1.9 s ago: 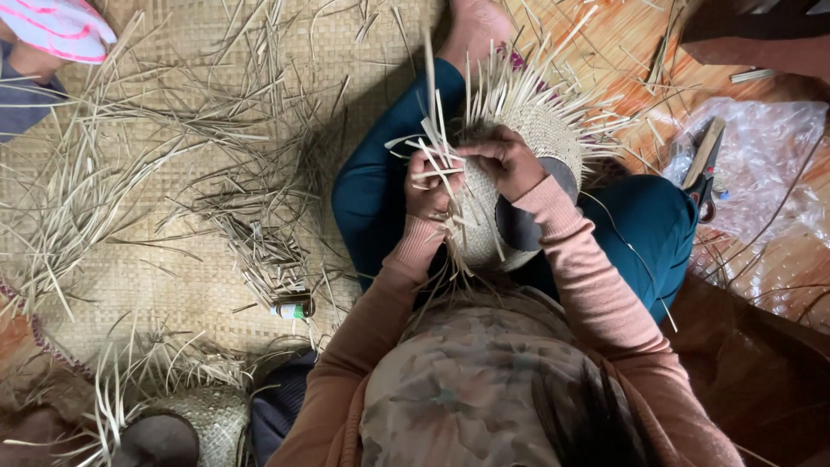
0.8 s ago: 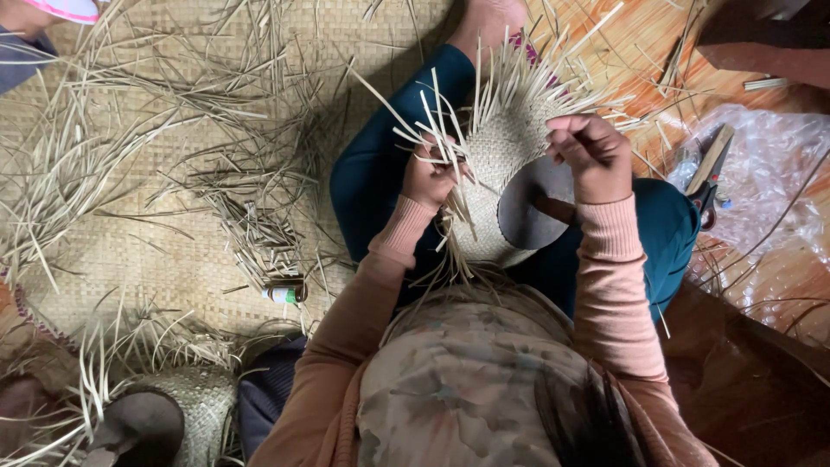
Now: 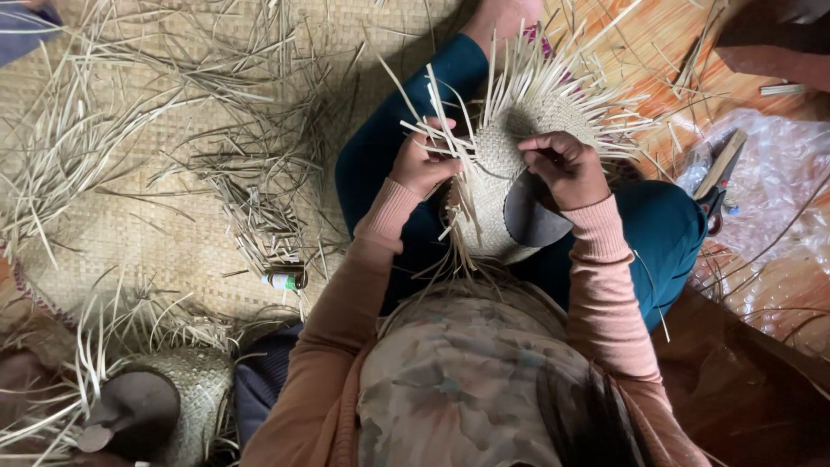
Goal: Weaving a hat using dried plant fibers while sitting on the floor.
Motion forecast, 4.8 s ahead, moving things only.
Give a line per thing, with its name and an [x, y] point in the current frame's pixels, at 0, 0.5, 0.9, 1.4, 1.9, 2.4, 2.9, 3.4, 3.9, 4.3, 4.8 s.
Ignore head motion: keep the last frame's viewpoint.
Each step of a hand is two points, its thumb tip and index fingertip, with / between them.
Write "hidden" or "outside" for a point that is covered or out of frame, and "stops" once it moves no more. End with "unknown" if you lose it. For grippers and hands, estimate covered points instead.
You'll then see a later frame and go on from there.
left hand: [464, 165]/[451, 127] [446, 164]/[434, 121] [458, 154]/[424, 120] [469, 161]/[440, 124] [471, 161]/[437, 120] [461, 153]/[433, 127] [472, 156]/[446, 127] [474, 158]/[447, 121] [471, 163]/[437, 123] [474, 161]/[422, 109] [475, 159]/[431, 112]
right hand: [528, 159]/[524, 151] [504, 161]/[499, 153] [479, 190]/[463, 188] [485, 206]/[467, 199] [487, 151]/[480, 142] [473, 159]/[477, 150] [470, 117]/[479, 114] [480, 157]/[474, 134] [488, 134]/[476, 127] [482, 136]/[482, 129] [479, 150]/[478, 140]

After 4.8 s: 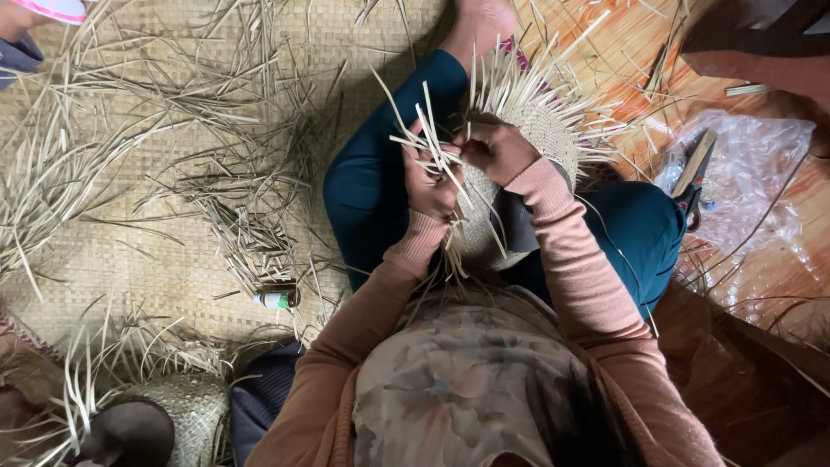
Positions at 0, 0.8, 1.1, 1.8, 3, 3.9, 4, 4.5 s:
left hand: [460, 169]/[415, 126] [463, 168]/[423, 122] [465, 169]/[423, 123] [461, 171]/[437, 137] [454, 168]/[429, 139] [469, 170]/[444, 133] [466, 171]/[442, 131] [466, 173]/[434, 123]
right hand: [463, 161]/[462, 151] [471, 141]/[475, 139] [463, 150]/[470, 143] [464, 154]/[466, 148] [487, 157]/[470, 157] [485, 169]/[480, 167] [485, 167]/[478, 160] [475, 165]/[475, 154]

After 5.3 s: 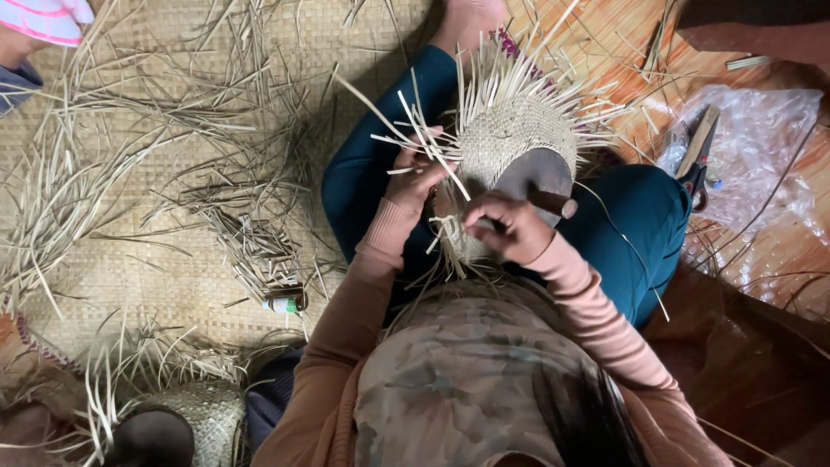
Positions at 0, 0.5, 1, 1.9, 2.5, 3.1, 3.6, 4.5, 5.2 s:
left hand: [452, 168]/[436, 134] [457, 159]/[442, 137] [460, 169]/[447, 140] [457, 164]/[446, 133] [455, 168]/[442, 128] [454, 163]/[427, 127] [449, 155]/[410, 115] [449, 146]/[419, 109] [462, 169]/[419, 122]
right hand: [469, 235]/[467, 227] [444, 245]/[446, 243] [506, 226]/[507, 218] [565, 154]/[567, 147] [485, 168]/[480, 153] [455, 130]/[447, 123] [461, 133]/[459, 128] [454, 130]/[473, 105] [436, 134]/[431, 130]

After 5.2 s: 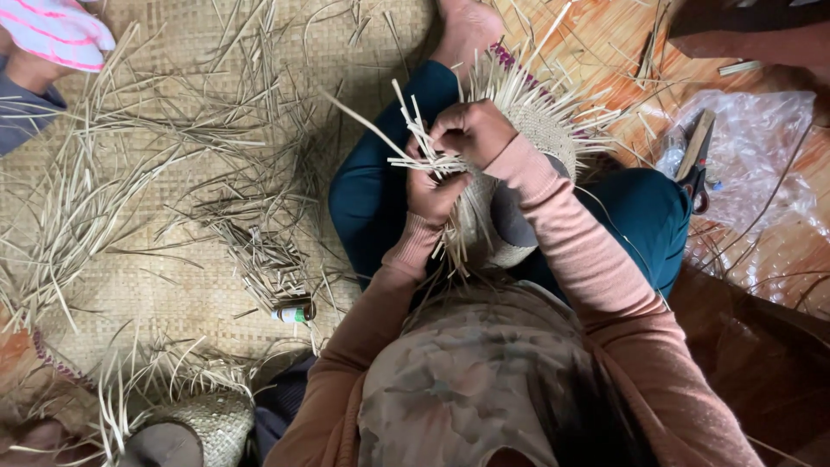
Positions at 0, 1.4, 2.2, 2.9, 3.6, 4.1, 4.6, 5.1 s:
left hand: [464, 178]/[421, 133] [457, 177]/[429, 136] [459, 172]/[419, 136] [454, 176]/[443, 158] [459, 179]/[439, 153] [462, 174]/[426, 140] [467, 174]/[429, 140] [464, 171]/[431, 146]
right hand: [437, 144]/[432, 140] [480, 176]/[475, 163] [575, 122]/[584, 122] [534, 158]/[536, 152] [471, 150]/[473, 147] [464, 147]/[471, 141] [465, 163]/[468, 157] [473, 158]/[480, 156]

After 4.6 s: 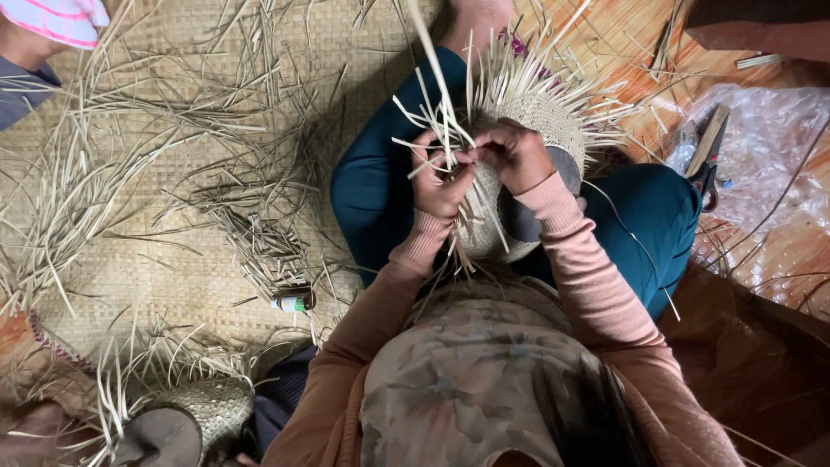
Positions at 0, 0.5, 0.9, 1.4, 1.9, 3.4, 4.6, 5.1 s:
left hand: [473, 168]/[435, 132] [470, 164]/[436, 138] [470, 167]/[431, 136] [467, 173]/[432, 144] [456, 165]/[436, 149] [461, 168]/[424, 140] [469, 183]/[466, 171] [439, 176]/[444, 176]
right hand: [472, 156]/[475, 151] [481, 152]/[488, 150] [496, 140]/[504, 143] [471, 140]/[460, 133] [489, 183]/[492, 186] [507, 156]/[505, 157] [466, 181]/[471, 176] [465, 210]/[471, 201]

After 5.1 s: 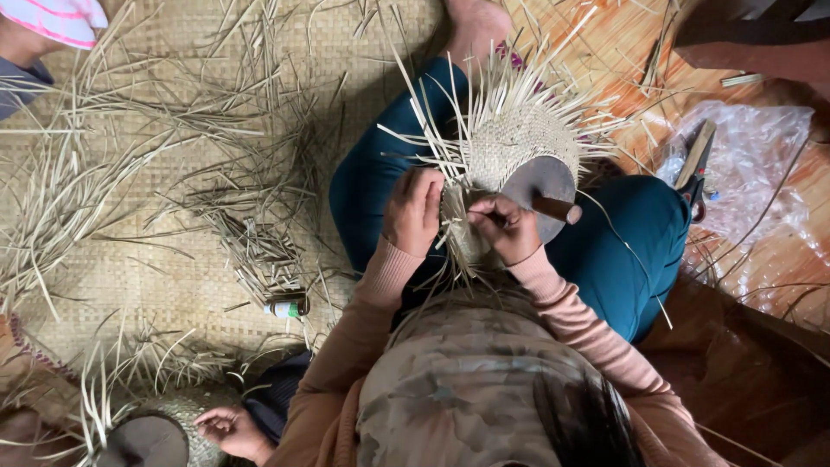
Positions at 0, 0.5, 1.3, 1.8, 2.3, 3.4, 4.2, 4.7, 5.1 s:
partly woven straw hat on wooden mold: [514, 174] [514, 179] [512, 182] [504, 189] [502, 186] [514, 180] stops
left hand: [440, 185]/[445, 186] [473, 212]/[469, 208] [464, 180]/[473, 175] [437, 182]/[439, 177] [432, 195]/[440, 197] [452, 187]/[447, 190] [448, 191]/[448, 189] [446, 188]/[453, 189] [456, 192]/[452, 186]
right hand: [464, 220]/[470, 211] [480, 213]/[487, 219] [487, 166]/[489, 167] [615, 112]/[620, 103] [494, 191]/[490, 194] [512, 240]/[523, 203] [463, 198]/[464, 178] [461, 196]/[455, 192] [454, 178]/[453, 177]

